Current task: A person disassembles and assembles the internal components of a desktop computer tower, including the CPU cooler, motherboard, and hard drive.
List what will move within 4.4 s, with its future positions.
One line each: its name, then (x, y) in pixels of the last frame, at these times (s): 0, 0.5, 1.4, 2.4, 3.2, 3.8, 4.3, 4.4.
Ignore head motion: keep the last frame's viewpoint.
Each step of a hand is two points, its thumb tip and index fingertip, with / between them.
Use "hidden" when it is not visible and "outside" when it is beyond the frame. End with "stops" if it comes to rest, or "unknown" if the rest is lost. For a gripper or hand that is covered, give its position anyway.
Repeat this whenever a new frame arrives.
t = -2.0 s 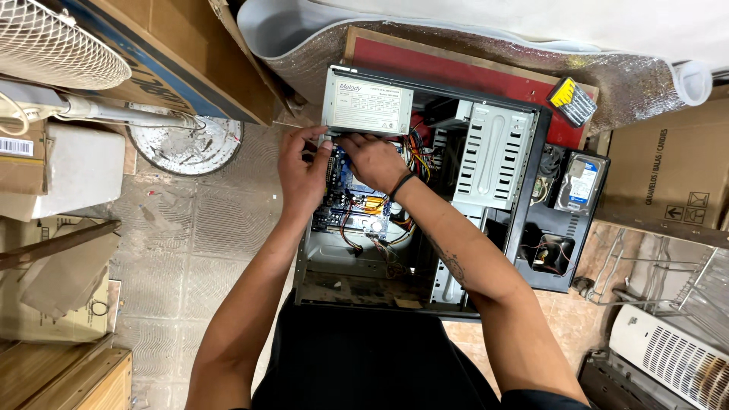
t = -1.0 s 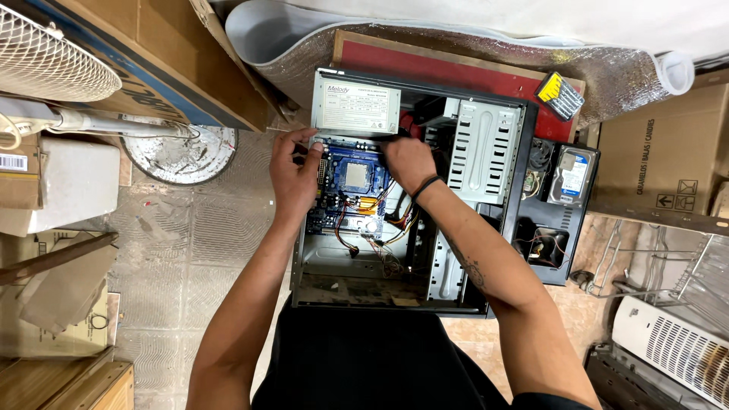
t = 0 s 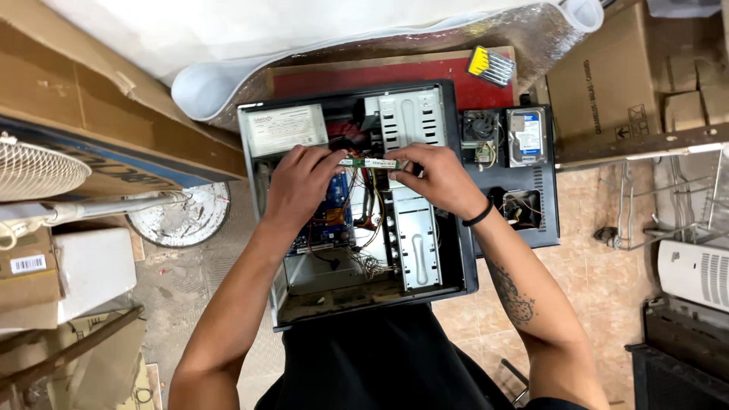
green RAM stick: (371, 163) (486, 166) (511, 140) (509, 137) (500, 125) (501, 142) (512, 137) (516, 140)
left hand: (342, 165)/(340, 152) (474, 160)/(483, 143) (474, 155)/(474, 147) (473, 154)/(474, 145) (471, 155)/(473, 145) (472, 155)/(475, 146) (462, 151)/(466, 146) (436, 150)/(442, 145)
right hand: (394, 170)/(386, 155) (507, 181)/(513, 170) (513, 165)/(524, 155) (513, 151)/(522, 148) (501, 144)/(508, 137) (506, 158)/(514, 152) (525, 141)/(528, 134) (525, 135)/(526, 128)

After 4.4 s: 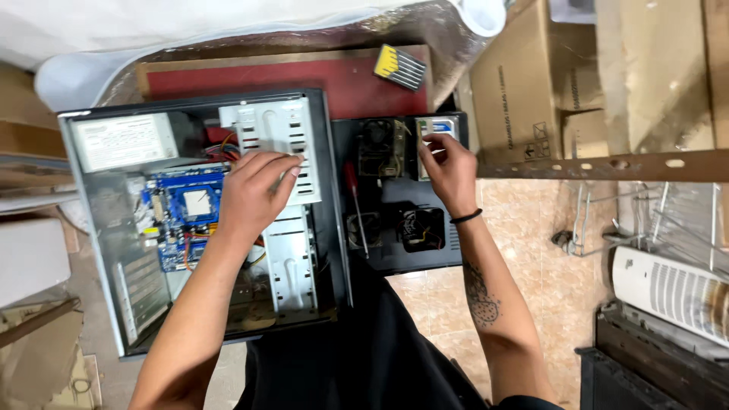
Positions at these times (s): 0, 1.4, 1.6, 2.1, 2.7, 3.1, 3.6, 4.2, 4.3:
red-handled screwdriver: (357, 205) (357, 205) (357, 205) (357, 205) (357, 205) (358, 194) (387, 178) (178, 163) (163, 166)
left hand: (296, 166)/(302, 160) (111, 219)/(131, 205) (113, 231)/(132, 218) (84, 198)/(80, 178) (93, 188)/(86, 165) (88, 188)/(82, 166) (99, 183)/(90, 164) (105, 184)/(97, 166) (103, 184)/(96, 166)
right hand: (423, 147)/(426, 138) (210, 237)/(208, 227) (219, 245)/(218, 235) (254, 237)/(252, 223) (384, 233)/(385, 221) (349, 202)/(361, 181) (383, 177)/(394, 157) (199, 161)/(199, 144) (187, 163)/(183, 144)

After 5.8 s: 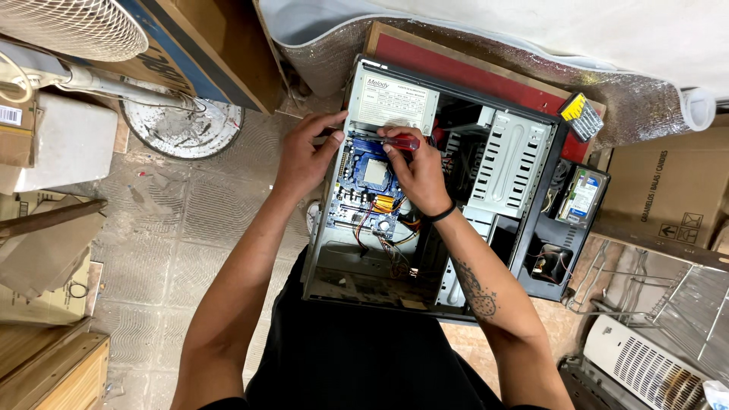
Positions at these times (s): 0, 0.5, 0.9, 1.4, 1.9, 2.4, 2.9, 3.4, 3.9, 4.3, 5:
left hand: (340, 131)/(345, 112) (340, 130)/(346, 113) (339, 130)/(346, 111) (376, 136)/(385, 139) (388, 145)/(385, 137) (382, 140)/(374, 126) (381, 143)/(374, 123) (374, 141)/(368, 128) (368, 135)/(371, 130) stops
right hand: (387, 143)/(389, 133) (388, 143)/(391, 133) (383, 143)/(385, 131) (370, 135)/(368, 124) (370, 139)/(381, 130) (368, 137)/(374, 128) (367, 141)/(370, 118) (364, 144)/(367, 119) (369, 139)/(359, 112) (361, 142)/(354, 124) (366, 138)/(363, 120)

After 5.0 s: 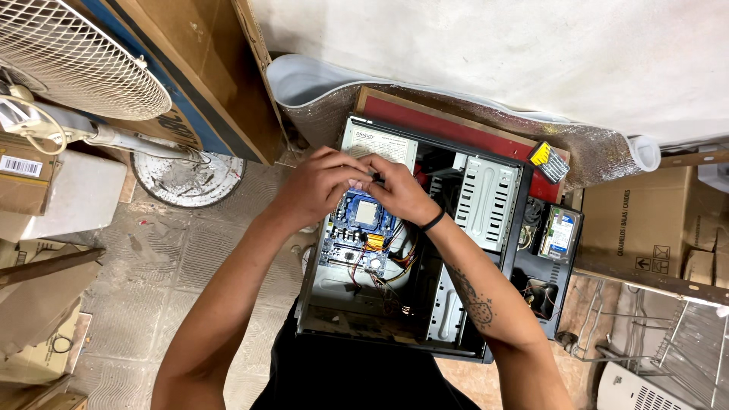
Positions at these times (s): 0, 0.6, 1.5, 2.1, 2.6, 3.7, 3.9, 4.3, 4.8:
red-handled screwdriver: (367, 177) (364, 179) (363, 183) (364, 181) (364, 181) (392, 171) (445, 163) (509, 187) (642, 260)
left hand: (360, 181)/(362, 177) (357, 178)/(364, 176) (368, 190)/(356, 177) (370, 190)/(358, 176) (373, 190)/(358, 176) (336, 173)/(337, 165) (349, 181)/(358, 172) (426, 193)/(436, 184) (545, 238)/(549, 233)
right hand: (356, 183)/(354, 168) (356, 182)/(348, 167) (351, 193)/(355, 172) (355, 189)/(359, 170) (354, 190)/(358, 173) (403, 176)/(402, 156) (469, 160)/(473, 139) (551, 188)/(550, 169) (639, 247)/(646, 232)

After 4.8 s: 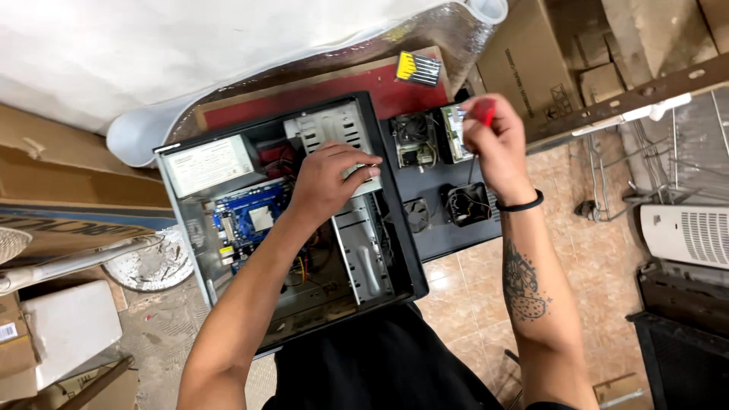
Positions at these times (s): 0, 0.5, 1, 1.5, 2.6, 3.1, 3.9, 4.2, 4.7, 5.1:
red-handled screwdriver: (481, 131) (462, 173) (481, 151) (465, 108) (451, 107) (458, 108) (527, 188) (510, 208) (498, 197) (511, 192)
left hand: (376, 165)/(380, 158) (438, 159)/(432, 159) (436, 145)/(437, 143) (318, 183)/(321, 179) (297, 205)/(299, 201) (307, 195)/(309, 190) (340, 187)/(337, 188) (344, 189)/(341, 189) (339, 196)/(337, 195) (334, 197)/(331, 196)
right hand: (469, 120)/(470, 100) (444, 167)/(442, 167) (465, 152)/(465, 150) (448, 112)/(451, 107) (415, 110)/(420, 107) (437, 109)/(446, 109) (501, 180)/(501, 182) (491, 203)/(494, 203) (478, 188)/(484, 189) (499, 187)/(495, 181)

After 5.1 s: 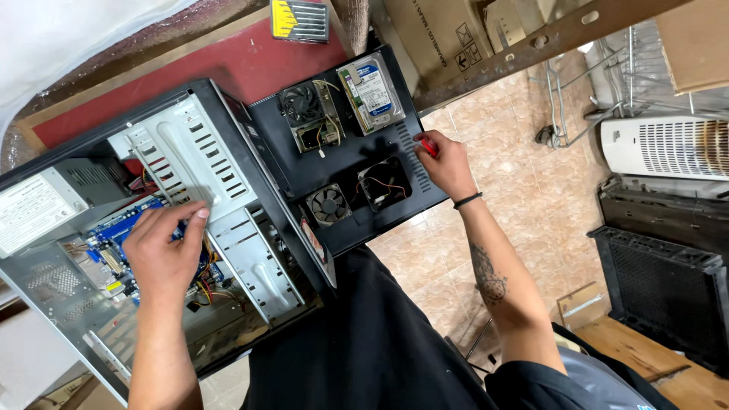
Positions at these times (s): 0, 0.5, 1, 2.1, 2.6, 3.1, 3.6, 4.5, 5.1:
red-handled screwdriver: (433, 150) (433, 132) (413, 134) (324, 126) (243, 77) (93, 211) (146, 246) (172, 255) (162, 275)
left hand: (203, 207)/(199, 206) (164, 245)/(161, 243) (157, 252)/(156, 251) (178, 244)/(180, 238) (85, 280)/(83, 277) (55, 309)/(48, 307) (224, 298)/(223, 274) (243, 292)/(252, 266) (237, 295)/(246, 269)
right hand: (419, 148)/(416, 140) (400, 127)/(404, 122) (396, 138)/(402, 134) (300, 135)/(289, 126) (221, 70)/(211, 35) (77, 197)/(75, 172) (149, 237)/(141, 228) (174, 253)/(166, 246) (163, 276)/(152, 273)

